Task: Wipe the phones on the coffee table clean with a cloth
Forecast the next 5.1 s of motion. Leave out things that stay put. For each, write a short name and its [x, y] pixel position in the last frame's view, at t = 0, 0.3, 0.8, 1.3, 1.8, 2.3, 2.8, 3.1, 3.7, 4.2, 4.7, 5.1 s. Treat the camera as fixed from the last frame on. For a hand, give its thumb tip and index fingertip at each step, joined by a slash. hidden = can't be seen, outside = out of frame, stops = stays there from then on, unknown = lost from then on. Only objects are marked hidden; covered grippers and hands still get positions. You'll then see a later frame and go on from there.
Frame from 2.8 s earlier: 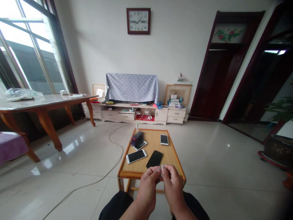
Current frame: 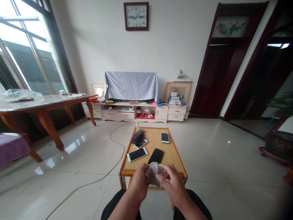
light gray cleaning cloth: [154, 174] [156, 176] [162, 182] [163, 183] [161, 185] [164, 193] [161, 184] [163, 184] [166, 179] [159, 186] [157, 178] [160, 163]
left hand: [149, 165]/[150, 169] [147, 164]/[149, 167] [162, 177]/[160, 178] [163, 176]/[163, 179] [163, 185]/[158, 185] [165, 188]/[164, 193] [163, 188]/[160, 181] [164, 189]/[160, 180] [160, 185]/[160, 178] [163, 188]/[160, 190] [158, 179]/[155, 180] [161, 166]/[161, 166]
right hand: [159, 174]/[160, 168] [162, 171]/[161, 178] [165, 171]/[164, 172] [165, 176]/[163, 176] [161, 193]/[161, 175] [168, 191]/[163, 184] [172, 188]/[168, 175] [169, 184]/[165, 179] [174, 179]/[170, 177] [164, 189]/[162, 179] [160, 182]/[157, 174] [161, 162]/[160, 166]

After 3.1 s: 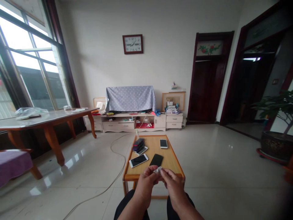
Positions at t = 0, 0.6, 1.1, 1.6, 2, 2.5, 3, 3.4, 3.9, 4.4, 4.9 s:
light gray cleaning cloth: [158, 170] [161, 168] [157, 175] [155, 172] [159, 162] [159, 158] [157, 157] [153, 156] [152, 156] [154, 151] [156, 148]
left hand: [159, 172]/[156, 168] [157, 171]/[157, 168] [159, 175]/[158, 178] [156, 171]/[154, 173] [159, 164]/[159, 164] [155, 161]/[153, 160] [155, 164]/[151, 157] stops
right hand: [163, 169]/[161, 168] [167, 167]/[165, 168] [160, 176]/[159, 171] [158, 174]/[155, 169] [159, 161]/[158, 164] [164, 157]/[161, 154] [156, 162]/[155, 158] [153, 161]/[151, 158] [152, 160]/[150, 157] [154, 156]/[151, 154] [154, 153]/[153, 150]

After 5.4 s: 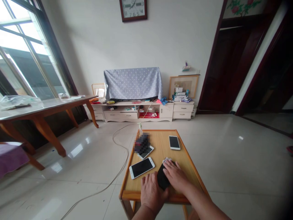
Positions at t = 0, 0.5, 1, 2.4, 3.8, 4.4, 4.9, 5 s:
light gray cleaning cloth: [167, 161] [172, 163] [172, 164] [174, 165] [176, 161] [174, 167] [174, 166] [168, 171]
right hand: [163, 171]/[161, 164] [168, 172]/[169, 164] [169, 172]/[167, 165] [169, 173]/[168, 166] [173, 170]/[173, 162] [169, 176]/[169, 169] [170, 175]/[168, 168] [167, 181]/[162, 173]

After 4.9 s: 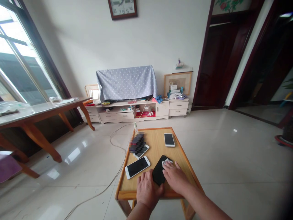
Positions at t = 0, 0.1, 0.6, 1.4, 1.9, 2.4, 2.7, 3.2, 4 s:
light gray cleaning cloth: [166, 163] [161, 168] [162, 158] [160, 174] [162, 173] [159, 170] [167, 158] [166, 159] [170, 162]
right hand: [163, 172]/[161, 165] [159, 178]/[155, 171] [159, 168]/[156, 161] [158, 189]/[153, 180] [161, 183]/[158, 174] [160, 179]/[156, 171] [163, 167]/[161, 161] [163, 168]/[161, 160] [171, 160]/[168, 159]

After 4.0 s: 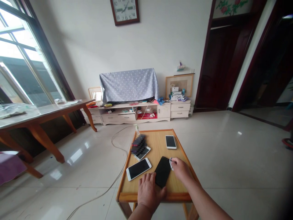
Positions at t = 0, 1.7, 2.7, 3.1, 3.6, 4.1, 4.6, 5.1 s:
light gray cleaning cloth: [171, 164] [167, 178] outside hidden hidden hidden outside outside
black smartphone: [162, 172] [160, 180] outside outside outside outside outside outside
left hand: [164, 188]/[157, 175] [165, 204]/[154, 180] unknown
right hand: [172, 162]/[169, 161] [164, 173]/[167, 178] unknown

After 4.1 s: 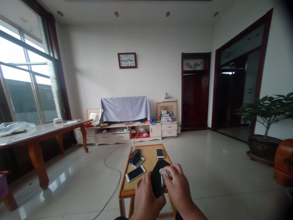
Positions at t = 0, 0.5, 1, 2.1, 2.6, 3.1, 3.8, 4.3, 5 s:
light gray cleaning cloth: [164, 176] [164, 172] [159, 169] [156, 168] [154, 170] [161, 160] hidden hidden hidden
black smartphone: [159, 178] [158, 178] [155, 176] [153, 177] [155, 177] [159, 181] [162, 181] [159, 181] [163, 186]
left hand: [156, 195]/[151, 173] [156, 194]/[152, 172] [154, 192]/[150, 172] [152, 189]/[147, 172] [153, 189]/[150, 172] [154, 196]/[153, 173] [148, 182]/[151, 163] [153, 171]/[154, 171] [158, 175]/[160, 176]
right hand: [165, 173]/[163, 172] [167, 172]/[164, 167] [164, 177]/[157, 168] [161, 179]/[154, 171] [160, 180]/[151, 172] [165, 171]/[159, 163] [167, 175]/[164, 176] [163, 174]/[161, 177] [172, 161]/[169, 162]

